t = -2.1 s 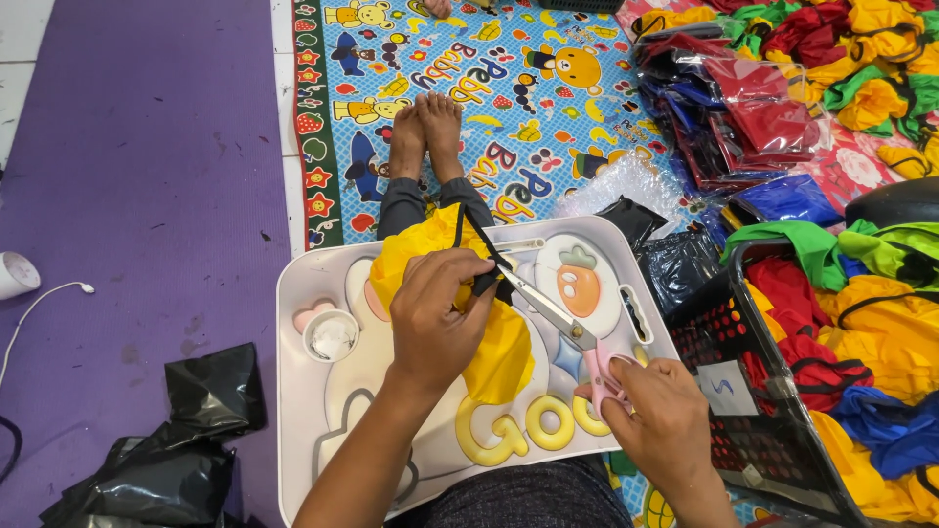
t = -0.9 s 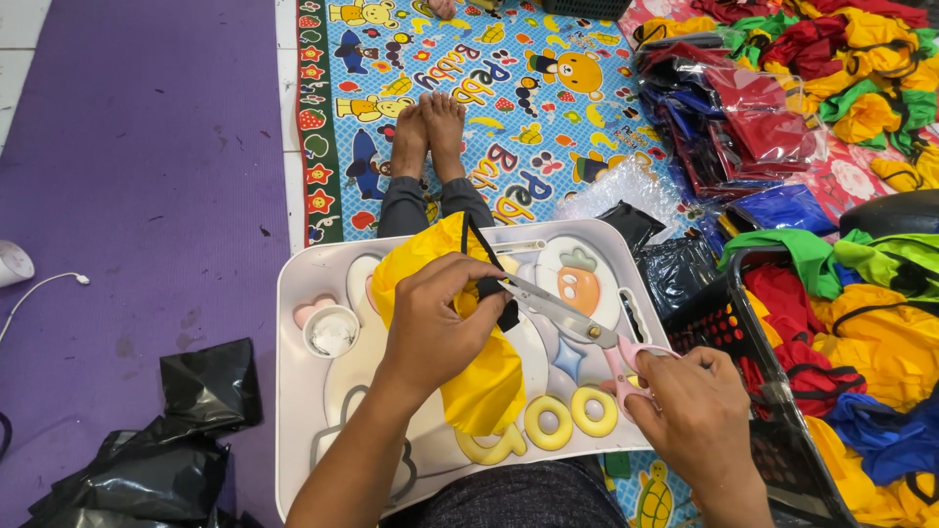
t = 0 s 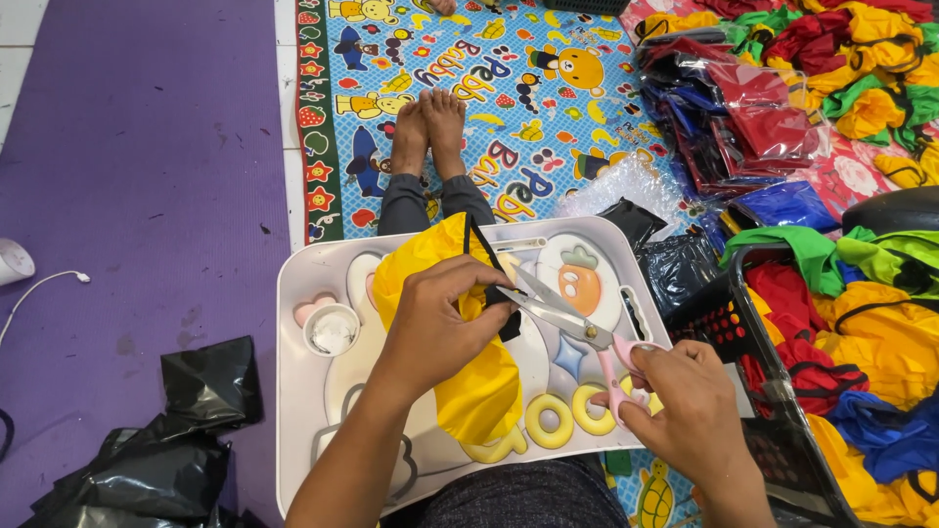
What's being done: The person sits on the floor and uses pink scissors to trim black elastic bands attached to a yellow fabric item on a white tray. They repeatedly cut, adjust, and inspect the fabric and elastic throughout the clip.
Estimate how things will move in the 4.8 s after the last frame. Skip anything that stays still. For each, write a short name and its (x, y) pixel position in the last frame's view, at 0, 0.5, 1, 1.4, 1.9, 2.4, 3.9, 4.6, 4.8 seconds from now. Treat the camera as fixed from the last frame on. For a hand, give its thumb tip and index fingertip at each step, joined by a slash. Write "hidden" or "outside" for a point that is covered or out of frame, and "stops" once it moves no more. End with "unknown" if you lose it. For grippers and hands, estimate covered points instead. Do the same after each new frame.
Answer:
pink-handled scissors: (593, 333) (594, 336) (589, 351) (592, 352) (596, 350) (601, 348) (580, 349) (588, 345) (594, 343)
yellow fabric item with black elastic: (458, 321) (457, 324) (463, 320) (464, 317) (464, 313) (465, 313) (453, 286) stops
left hand: (506, 308)/(508, 287) (507, 313)/(504, 290) (503, 307)/(504, 283) (500, 310)/(503, 287) (498, 304)/(500, 284) (500, 302)/(497, 278) (490, 287)/(498, 283) stops
right hand: (619, 396)/(630, 360) (622, 390)/(632, 366) (600, 428)/(615, 380) (630, 425)/(622, 383) (632, 415)/(631, 384) (614, 418)/(623, 375) (596, 423)/(605, 382) (625, 419)/(625, 380) (629, 416)/(629, 377)

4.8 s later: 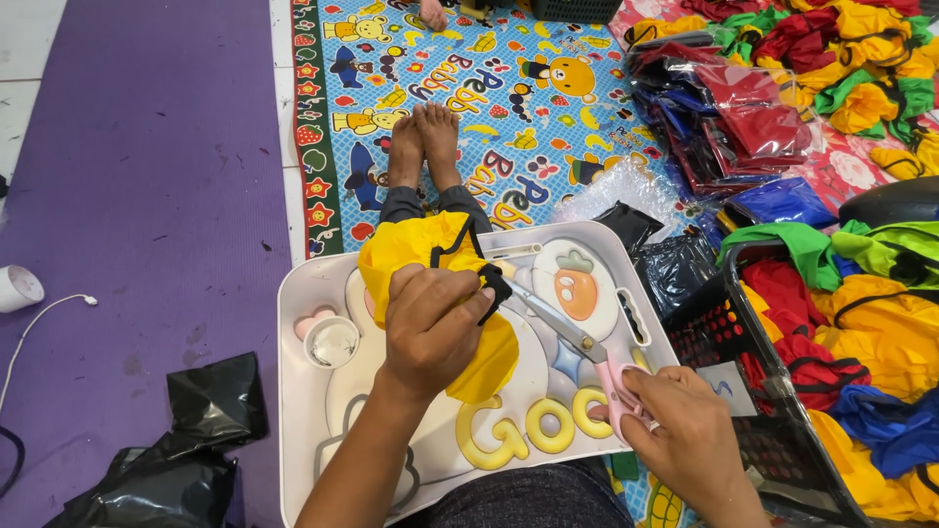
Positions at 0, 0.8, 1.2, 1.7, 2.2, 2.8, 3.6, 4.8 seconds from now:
pink-handled scissors: (588, 346) (566, 354) (563, 353) (568, 359) (560, 359) (565, 351) (598, 328) (593, 317)
yellow fabric item with black elastic: (443, 293) (443, 295) (445, 295) (443, 295) (445, 295) (444, 295) (473, 325) (477, 335)
left hand: (485, 292)/(489, 297) (495, 299)/(492, 316) (499, 305)/(489, 323) (498, 303)/(487, 327) (496, 299)/(485, 327) (496, 302)/(484, 330) (450, 263)/(449, 249) (500, 297)/(492, 288)
right hand: (626, 417)/(625, 379) (570, 439)/(587, 400) (583, 435)/(594, 391) (590, 444)/(592, 409) (579, 443)/(587, 403) (595, 431)/(598, 388) (620, 382)/(627, 365) (504, 327)/(502, 307)

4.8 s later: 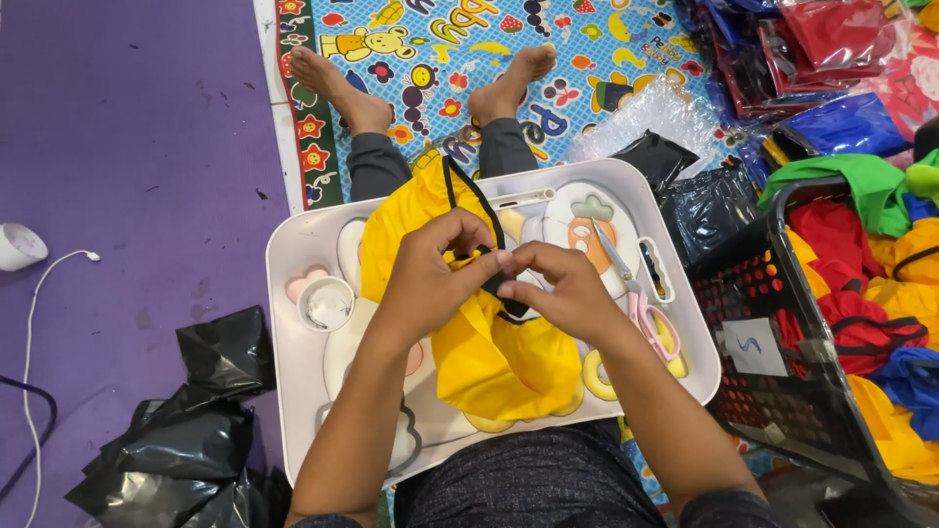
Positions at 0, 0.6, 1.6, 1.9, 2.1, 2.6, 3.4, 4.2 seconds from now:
yellow fabric item with black elastic: (472, 301) (476, 280) (468, 279) (462, 280) (462, 281) (468, 285) (463, 282) (459, 290)
left hand: (498, 260)/(488, 248) (460, 243)/(469, 231) (462, 254)/(460, 235) (470, 256)/(464, 248) (472, 259)/(467, 257) (471, 260)/(472, 263) (461, 264)/(451, 254) (465, 264)/(449, 255)
right hand: (506, 290)/(505, 266) (527, 219)/(520, 221) (502, 241)/(502, 239) (489, 253)/(489, 253) (483, 257)/(484, 247) (518, 236)/(513, 243) (475, 262)/(490, 261) (492, 241)/(487, 244)

